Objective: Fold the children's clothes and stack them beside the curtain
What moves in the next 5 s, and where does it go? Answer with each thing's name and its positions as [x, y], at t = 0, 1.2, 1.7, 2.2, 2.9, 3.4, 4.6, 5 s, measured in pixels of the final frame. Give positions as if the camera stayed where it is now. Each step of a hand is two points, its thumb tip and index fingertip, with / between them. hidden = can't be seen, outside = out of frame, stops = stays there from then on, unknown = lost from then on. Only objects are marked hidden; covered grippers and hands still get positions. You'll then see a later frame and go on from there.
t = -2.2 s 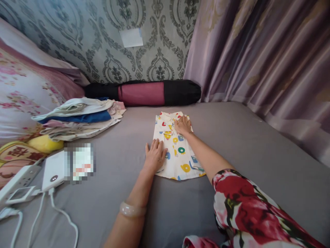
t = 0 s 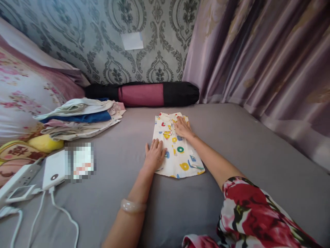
white child's shirt with colorful letters: [175, 143] [175, 143] [175, 143] [175, 143] [175, 143] [174, 142] [174, 136] [174, 136]
left hand: [165, 149]/[163, 142] [174, 161]/[169, 149] [174, 165]/[169, 149] [143, 168]/[149, 159] [150, 166]/[159, 162] [154, 166]/[158, 157] [152, 150]/[148, 156] [166, 151]/[164, 141]

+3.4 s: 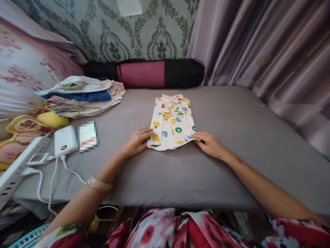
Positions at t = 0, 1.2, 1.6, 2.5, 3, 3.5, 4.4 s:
left hand: [152, 143]/[157, 135] [151, 129]/[148, 135] [165, 130]/[163, 121] [171, 132]/[170, 124] [172, 132]/[170, 124] [168, 129]/[166, 121] [167, 130]/[163, 122]
right hand: [195, 141]/[189, 138] [195, 132]/[197, 135] [182, 132]/[181, 124] [174, 135]/[171, 126] [175, 134]/[173, 126] [179, 131]/[178, 122] [179, 131]/[180, 123]

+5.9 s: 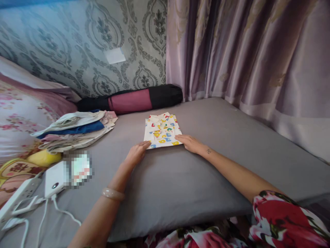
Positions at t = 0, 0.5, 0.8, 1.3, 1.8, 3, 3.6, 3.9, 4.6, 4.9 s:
white child's shirt with colorful letters: [162, 131] [167, 148] [166, 142] [164, 136] stops
left hand: [142, 151]/[152, 143] [144, 173]/[154, 169] [148, 148]/[149, 147] [145, 130]/[147, 132] [148, 133]/[147, 134] [148, 132]/[146, 134] [161, 135]/[159, 129] [161, 136]/[159, 130] [161, 134]/[153, 129] [158, 136]/[153, 130]
right hand: [186, 142]/[174, 139] [198, 162]/[184, 162] [185, 140]/[183, 142] [179, 124]/[179, 127] [179, 127]/[179, 128] [180, 128]/[180, 127] [163, 134]/[160, 128] [163, 135]/[161, 129] [168, 131]/[173, 125] [172, 132]/[174, 126]

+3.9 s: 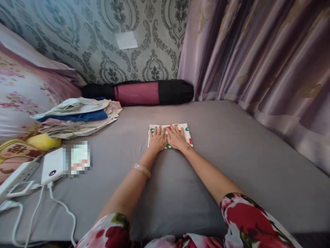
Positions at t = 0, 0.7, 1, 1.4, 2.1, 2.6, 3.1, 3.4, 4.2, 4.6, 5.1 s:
left hand: [166, 135]/[165, 128] [166, 133]/[158, 127] [162, 135]/[158, 128] [163, 133]/[158, 127] [167, 137]/[163, 131] [166, 134]/[166, 128] [167, 133]/[163, 125] [167, 133]/[163, 127] [166, 133]/[158, 127] stops
right hand: [169, 135]/[167, 128] [174, 131]/[179, 125] [178, 133]/[180, 126] [177, 132]/[178, 126] [169, 135]/[170, 128] [168, 134]/[168, 127] [170, 133]/[171, 124] [170, 132]/[173, 126] [171, 131]/[177, 125] [174, 131]/[175, 126] [176, 133]/[177, 126]

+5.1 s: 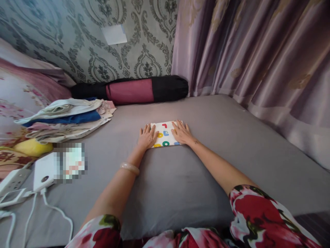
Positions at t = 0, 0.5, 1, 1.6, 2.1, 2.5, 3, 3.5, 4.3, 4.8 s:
white child's shirt with colorful letters: [166, 134] [166, 134] [166, 134] [166, 134] [166, 135] [166, 135] [165, 133] [165, 112] [167, 131] [167, 131]
left hand: [157, 132]/[154, 126] [152, 133]/[150, 128] [151, 134]/[150, 129] [151, 134]/[151, 129] [152, 127]/[151, 128] [152, 126]/[151, 125] [152, 123]/[151, 120] [148, 107]/[152, 105] [147, 145]/[156, 142] [164, 128]/[161, 122]
right hand: [172, 130]/[172, 123] [163, 131]/[163, 124] [161, 131]/[161, 125] [153, 134]/[153, 127] [173, 124]/[172, 122] [173, 123]/[172, 123] [175, 123]/[173, 120] [181, 106]/[175, 105] [184, 142]/[176, 140] [166, 129]/[165, 121]

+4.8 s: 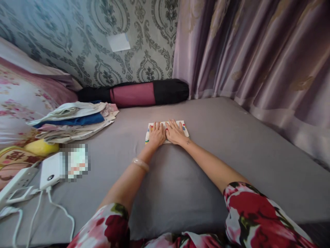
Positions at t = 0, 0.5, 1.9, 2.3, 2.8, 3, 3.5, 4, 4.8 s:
left hand: [164, 130]/[162, 124] [165, 129]/[164, 127] [163, 127]/[156, 123] [159, 130]/[155, 125] [153, 130]/[152, 126] [151, 133]/[150, 128] [150, 134]/[150, 130] [148, 134]/[149, 131] [146, 135]/[148, 130]
right hand: [167, 131]/[166, 123] [166, 131]/[165, 125] [171, 127]/[177, 122] [175, 127]/[176, 122] [175, 128]/[176, 122] [171, 126]/[174, 119] [172, 128]/[175, 122] [162, 128]/[165, 122] [154, 129]/[157, 122]

